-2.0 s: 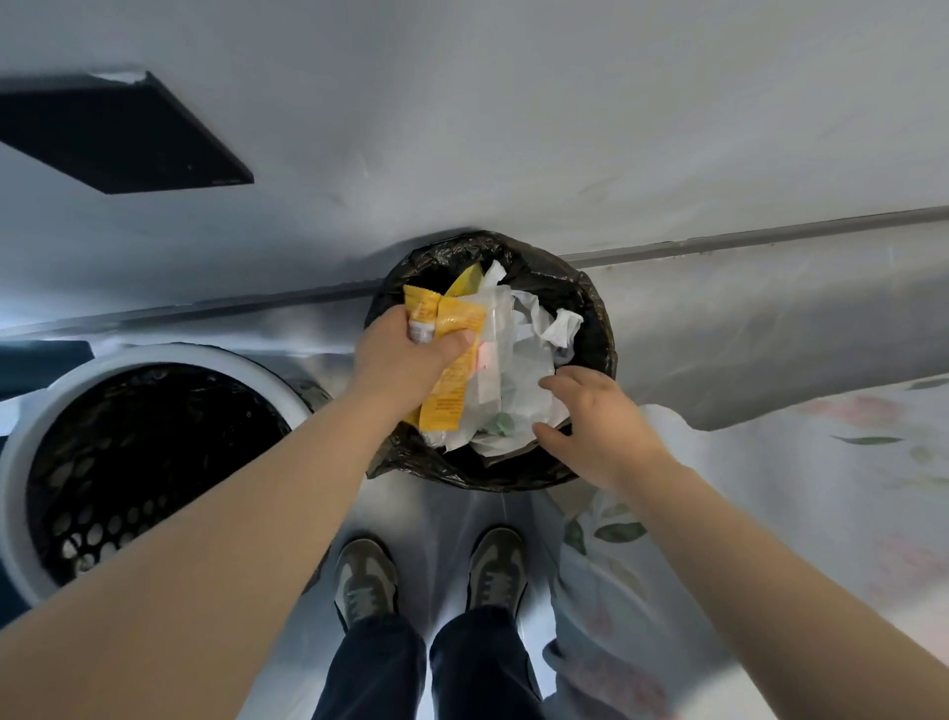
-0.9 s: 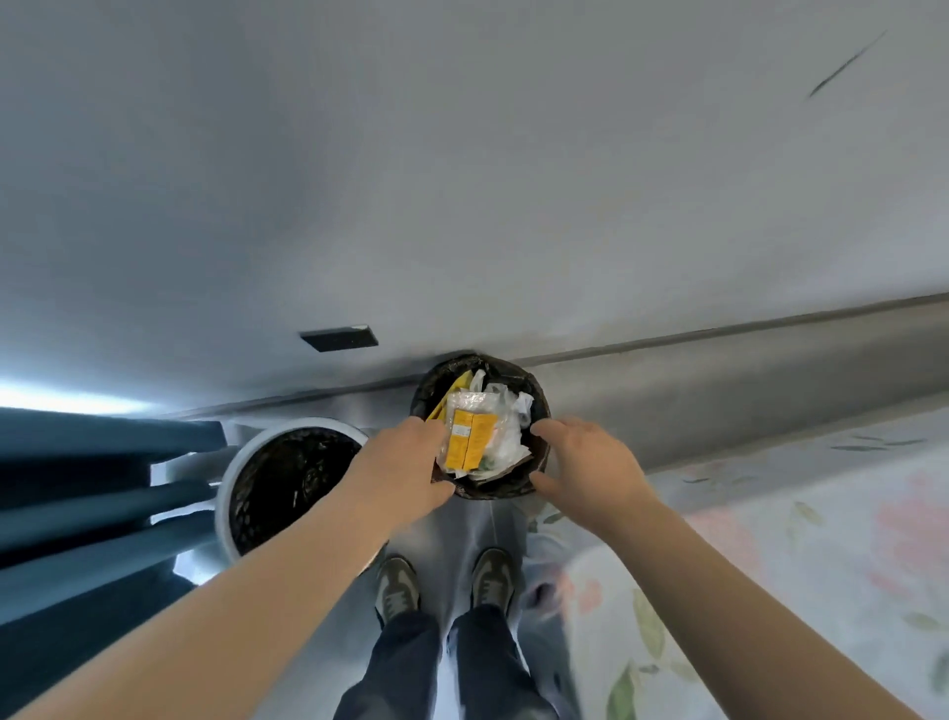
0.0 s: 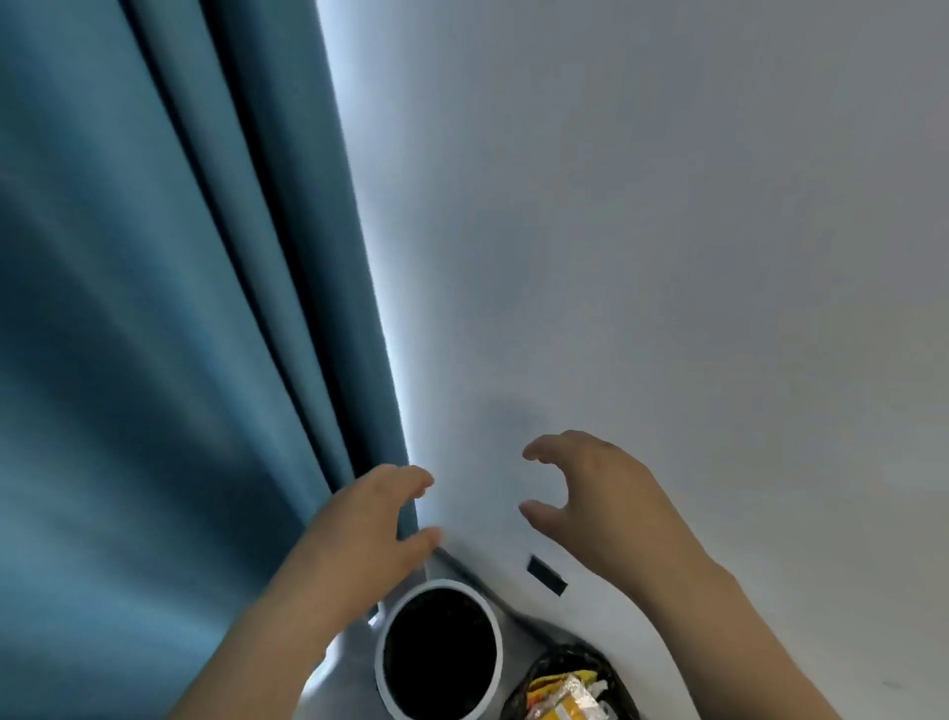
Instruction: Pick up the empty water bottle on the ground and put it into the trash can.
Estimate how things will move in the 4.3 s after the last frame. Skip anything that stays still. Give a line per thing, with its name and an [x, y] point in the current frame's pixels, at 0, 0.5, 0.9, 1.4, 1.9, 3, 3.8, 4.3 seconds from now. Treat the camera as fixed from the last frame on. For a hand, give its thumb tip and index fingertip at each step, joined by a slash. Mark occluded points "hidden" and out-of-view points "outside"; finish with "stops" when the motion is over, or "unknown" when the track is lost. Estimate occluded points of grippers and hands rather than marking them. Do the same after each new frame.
left hand: [445, 522]/[442, 471] outside unknown
right hand: [518, 488]/[511, 430] outside unknown

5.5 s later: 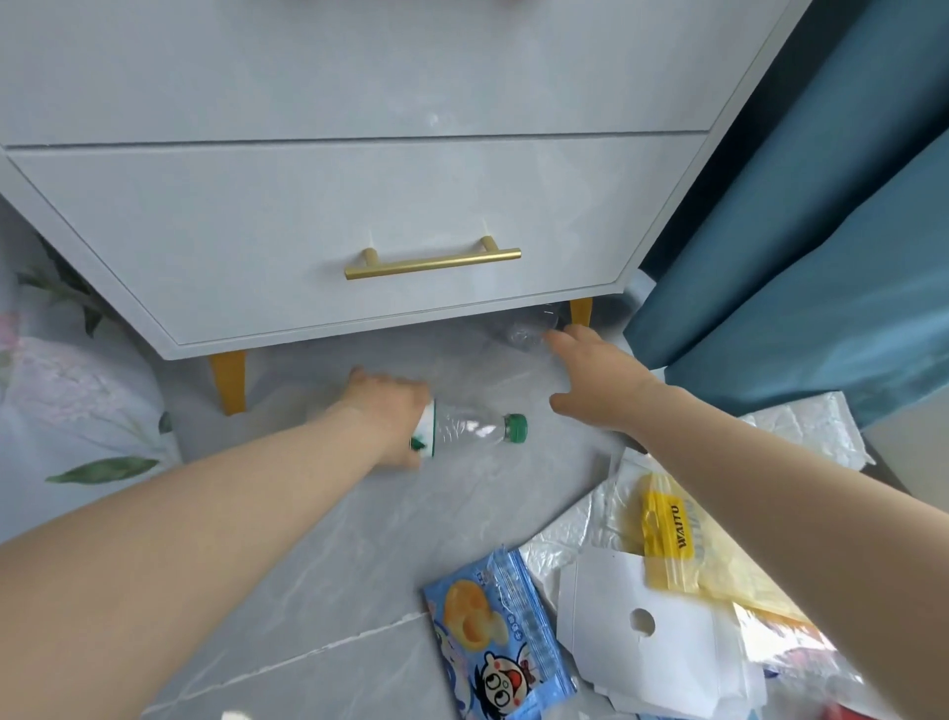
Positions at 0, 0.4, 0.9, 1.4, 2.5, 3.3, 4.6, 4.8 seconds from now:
green-capped water bottle: [420, 428] [418, 435] [418, 433] [417, 432] [408, 460] outside hidden hidden
white-capped bottle with red and white label: [531, 327] [524, 328] [534, 333] [525, 345] [555, 399] outside hidden hidden
left hand: [422, 450]/[418, 390] [425, 462]/[416, 404] [426, 460]/[417, 401] [426, 461]/[418, 401] [421, 492]/[399, 442] outside unknown
right hand: [552, 392]/[546, 331] [535, 384]/[528, 312] [548, 408]/[535, 337] [527, 390]/[513, 331] [550, 442]/[578, 384] outside unknown

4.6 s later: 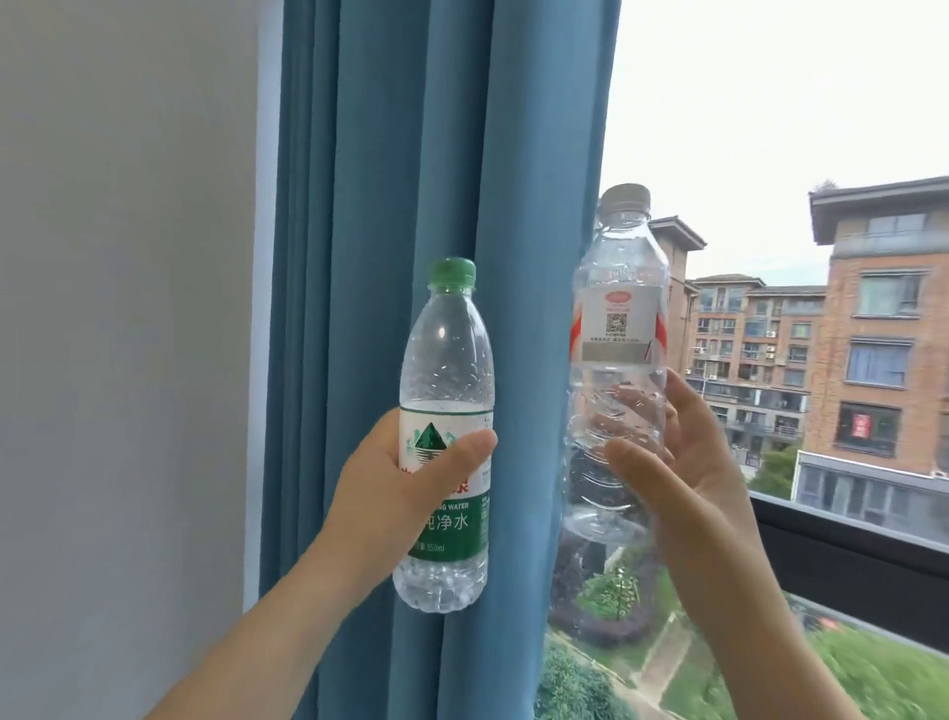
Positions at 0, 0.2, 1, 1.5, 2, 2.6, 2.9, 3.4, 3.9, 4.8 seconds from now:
green-capped water bottle: [445, 438] [537, 438] outside hidden hidden hidden hidden hidden hidden hidden
white-capped bottle with red and white label: [617, 368] [724, 381] hidden hidden hidden hidden hidden hidden hidden hidden
left hand: [490, 438]/[470, 422] [577, 437]/[560, 419] unknown
right hand: [596, 456]/[653, 367] [708, 473]/[762, 372] unknown

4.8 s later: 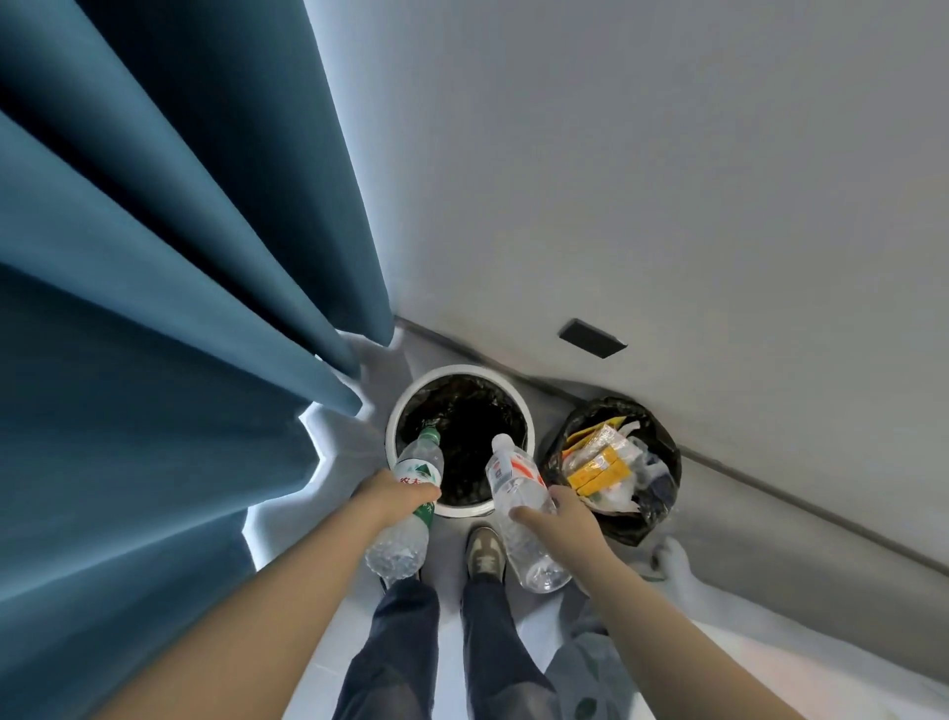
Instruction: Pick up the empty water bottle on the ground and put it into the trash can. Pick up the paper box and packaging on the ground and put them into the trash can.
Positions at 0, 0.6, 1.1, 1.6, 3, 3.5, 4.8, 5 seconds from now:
green-capped water bottle: [411, 500] [448, 450] [448, 450] [448, 450] hidden hidden hidden hidden
white-capped bottle with red and white label: [525, 512] [514, 490] [475, 438] [475, 438] hidden hidden hidden hidden
left hand: [441, 487]/[405, 484] [429, 473]/[413, 471] [403, 504]/[392, 486] [408, 522]/[396, 494] unknown
right hand: [512, 506]/[537, 497] [502, 486]/[521, 478] [480, 466]/[498, 450] [518, 493]/[511, 473] unknown

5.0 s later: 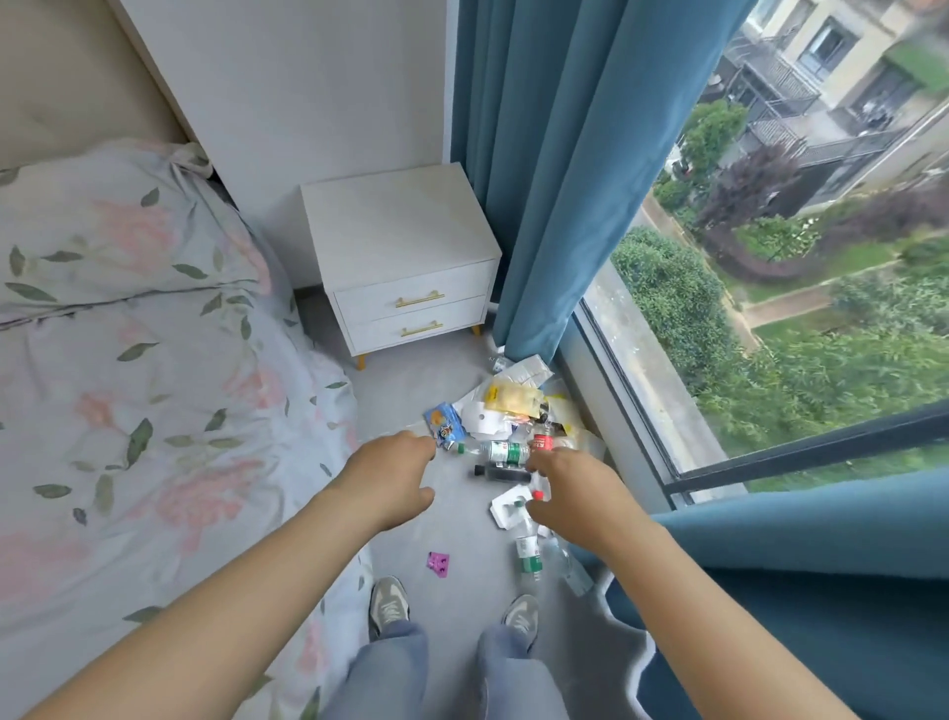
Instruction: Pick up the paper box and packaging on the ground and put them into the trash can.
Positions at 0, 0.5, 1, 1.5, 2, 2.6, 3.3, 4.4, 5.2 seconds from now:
small purple wrapper: [437, 563] [437, 563] [437, 563] [437, 563] [441, 563] [455, 522] [457, 514] [447, 436] [446, 437]
white cardboard insert with two holes: [512, 508] [512, 508] [512, 508] [512, 508] [512, 508] [507, 509] [507, 490] [493, 437] [505, 444]
left hand: [432, 478]/[431, 447] [443, 486]/[442, 473] [445, 494]/[447, 484] [445, 538]/[450, 518] [446, 558]/[452, 530] [460, 513]/[456, 503] [458, 515]/[457, 507] [448, 438]/[445, 433] [456, 438]/[445, 426]
right hand: [535, 493]/[527, 463] [512, 474]/[508, 462] [486, 476]/[482, 469] [502, 505]/[493, 490] [507, 520]/[493, 491] [506, 516]/[501, 488] [507, 491]/[510, 477] [493, 435]/[499, 428] [503, 440]/[511, 439]

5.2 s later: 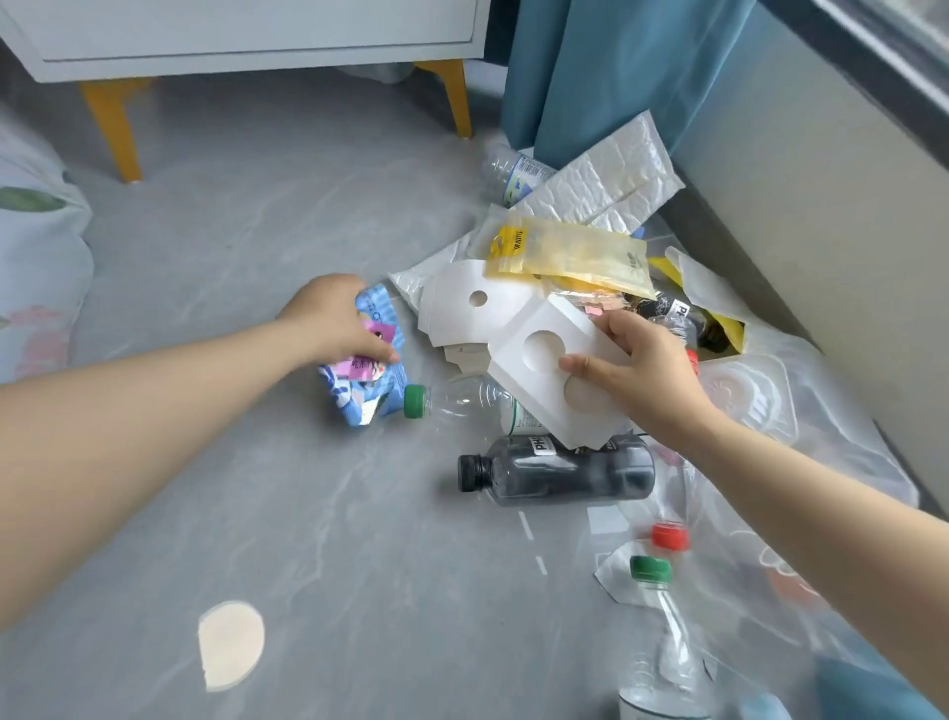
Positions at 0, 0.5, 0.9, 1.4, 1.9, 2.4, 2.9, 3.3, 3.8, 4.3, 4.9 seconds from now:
small purple wrapper: [365, 353] [462, 320] [466, 337] [464, 337] [463, 340] [456, 327] [450, 277] hidden hidden hidden hidden
white cardboard insert with two holes: [562, 371] [599, 372] [614, 313] [607, 317] [605, 317] [674, 280] [939, 275] hidden hidden hidden hidden
blue cartoon snack bag: [366, 361] [456, 335] [461, 349] [453, 350] [454, 353] [458, 344] [466, 310] outside hidden hidden hidden
flattened white paper box: [474, 307] [474, 307] [513, 307] [508, 316] [506, 314] [521, 285] [552, 164] hidden hidden hidden hidden
yellow and clear WAITU pouch: [569, 255] [569, 255] [569, 255] [552, 239] [531, 257] [616, 191] [747, 115] outside hidden hidden hidden
light blue flat packet: hidden hidden [536, 374] [536, 374] [536, 374] [550, 349] [603, 349] outside hidden hidden hidden
left hand: [400, 362]/[365, 326] [502, 329]/[475, 288] [501, 352]/[458, 313] [498, 356]/[463, 281] [495, 354]/[457, 305] [494, 331]/[457, 310] [515, 264]/[465, 243] outside unknown
right hand: [558, 354]/[590, 351] [586, 361]/[615, 357] [591, 307]/[613, 274] [572, 327]/[590, 220] [564, 323]/[560, 261] [617, 264]/[638, 256] [731, 248]/[742, 243] outside unknown

